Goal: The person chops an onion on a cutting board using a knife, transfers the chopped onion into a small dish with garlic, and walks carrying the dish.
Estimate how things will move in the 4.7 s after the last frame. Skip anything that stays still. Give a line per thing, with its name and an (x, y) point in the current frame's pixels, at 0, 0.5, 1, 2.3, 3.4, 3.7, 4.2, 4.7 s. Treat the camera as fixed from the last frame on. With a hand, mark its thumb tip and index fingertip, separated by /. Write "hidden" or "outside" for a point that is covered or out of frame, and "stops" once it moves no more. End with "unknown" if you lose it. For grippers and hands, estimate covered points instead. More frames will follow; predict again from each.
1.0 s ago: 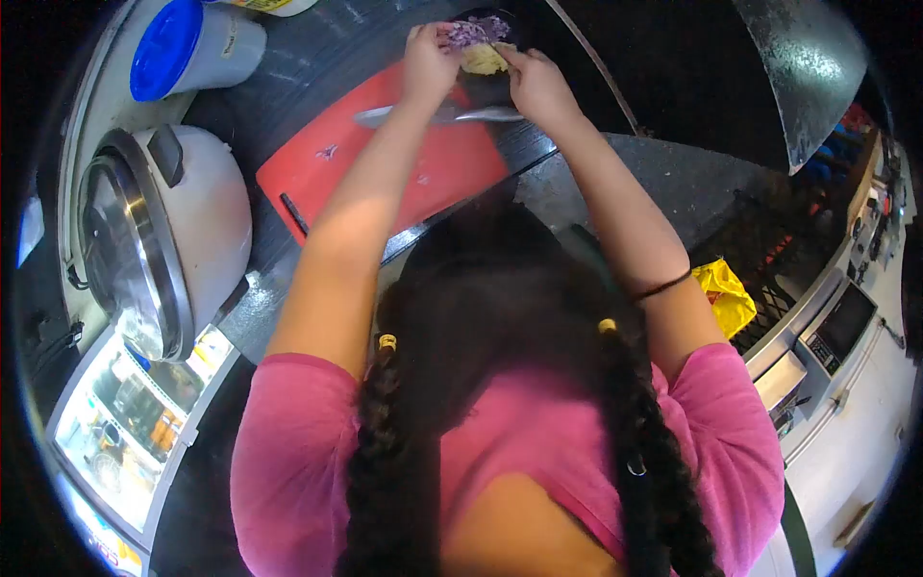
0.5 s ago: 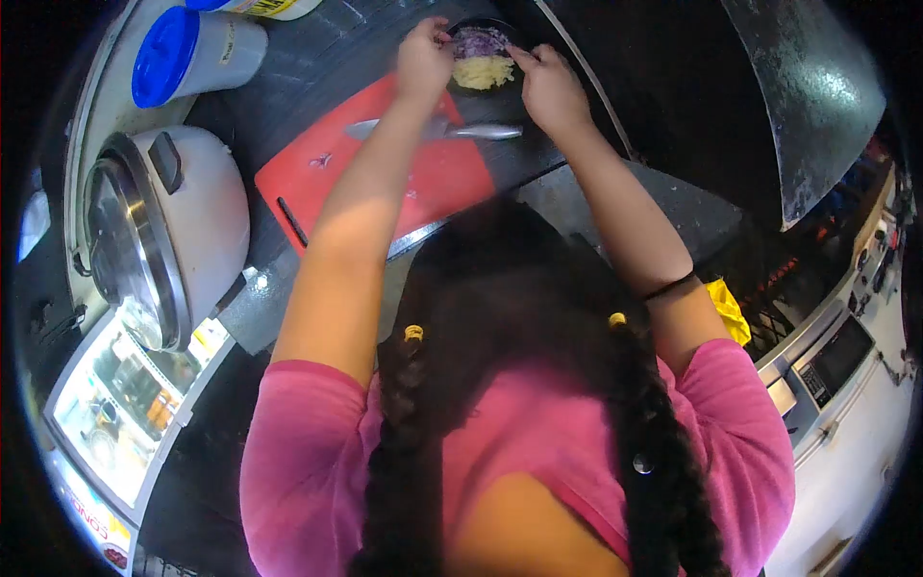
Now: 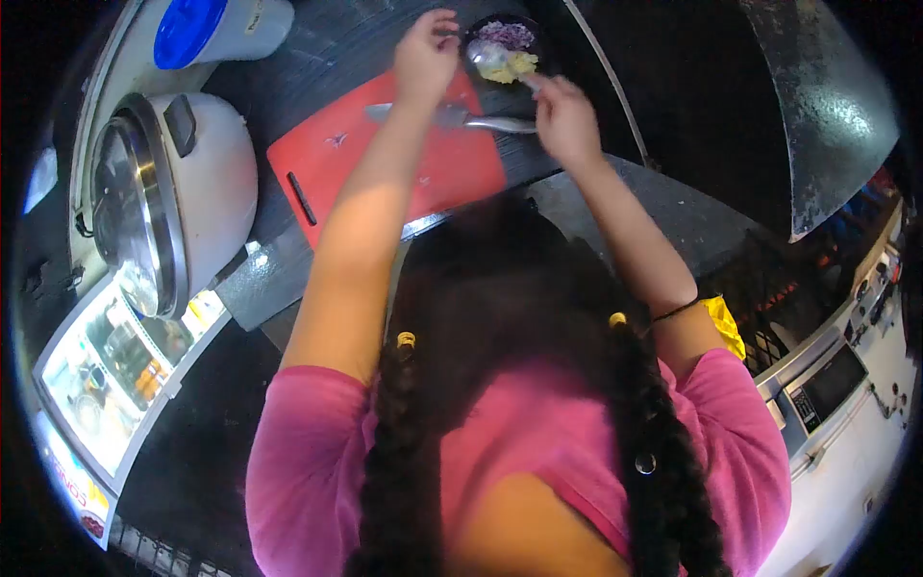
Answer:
small black dish of chopped onion and garlic: (505, 49) (505, 49) (510, 59) (886, 305) (882, 267) hidden hidden hidden
metal spoon: (509, 68) (410, 167) (410, 167) hidden hidden hidden hidden hidden
left hand: (456, 34)/(450, 10) (359, 161)/(339, 119) (333, 181)/(322, 134) (898, 279)/(885, 266) (890, 249)/(880, 249) unknown
right hand: (541, 96)/(527, 73) (527, 94)/(526, 89) (544, 83)/(549, 95) (874, 332)/(869, 324) (847, 302)/(845, 303) (878, 286)/(875, 290) (859, 249)/(856, 244) (893, 192)/(892, 191)

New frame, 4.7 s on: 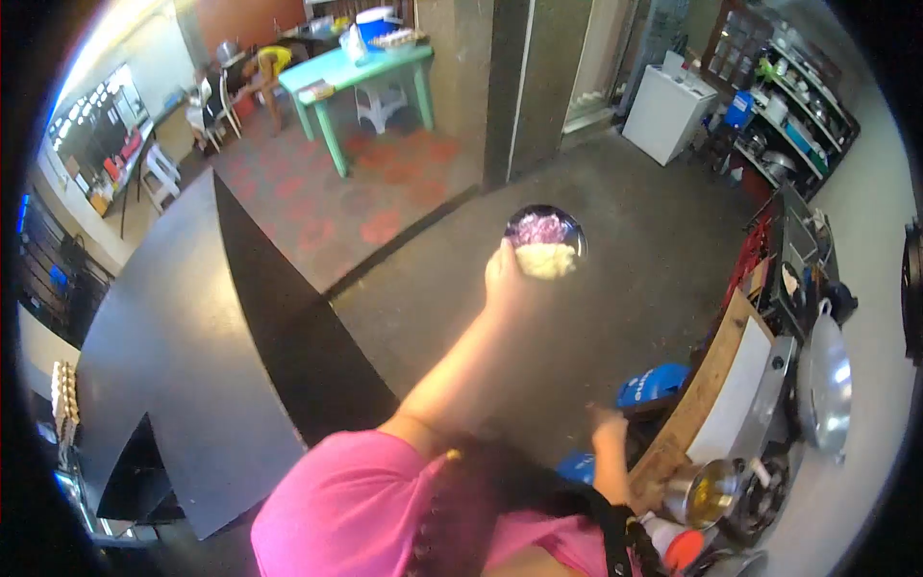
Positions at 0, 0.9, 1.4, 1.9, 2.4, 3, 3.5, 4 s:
small black dish of chopped onion and garlic: (544, 244) (520, 198) (522, 200) (486, 163) (370, 117) (337, 82) (301, 71) (314, 57)
left hand: (509, 237)/(517, 240) (510, 203)/(509, 208) (506, 204)/(510, 211) (474, 163)/(479, 179) (349, 116)/(356, 125) (320, 79)/(327, 86) (290, 68)/(294, 75) (302, 52)/(306, 59)
right hand: (589, 408)/(599, 401) (599, 258)/(601, 254) (594, 207)/(596, 206) (520, 144)/(513, 145) (434, 102)/(432, 104) (381, 81)/(377, 79) (374, 83)/(384, 79) (373, 65)/(378, 68)

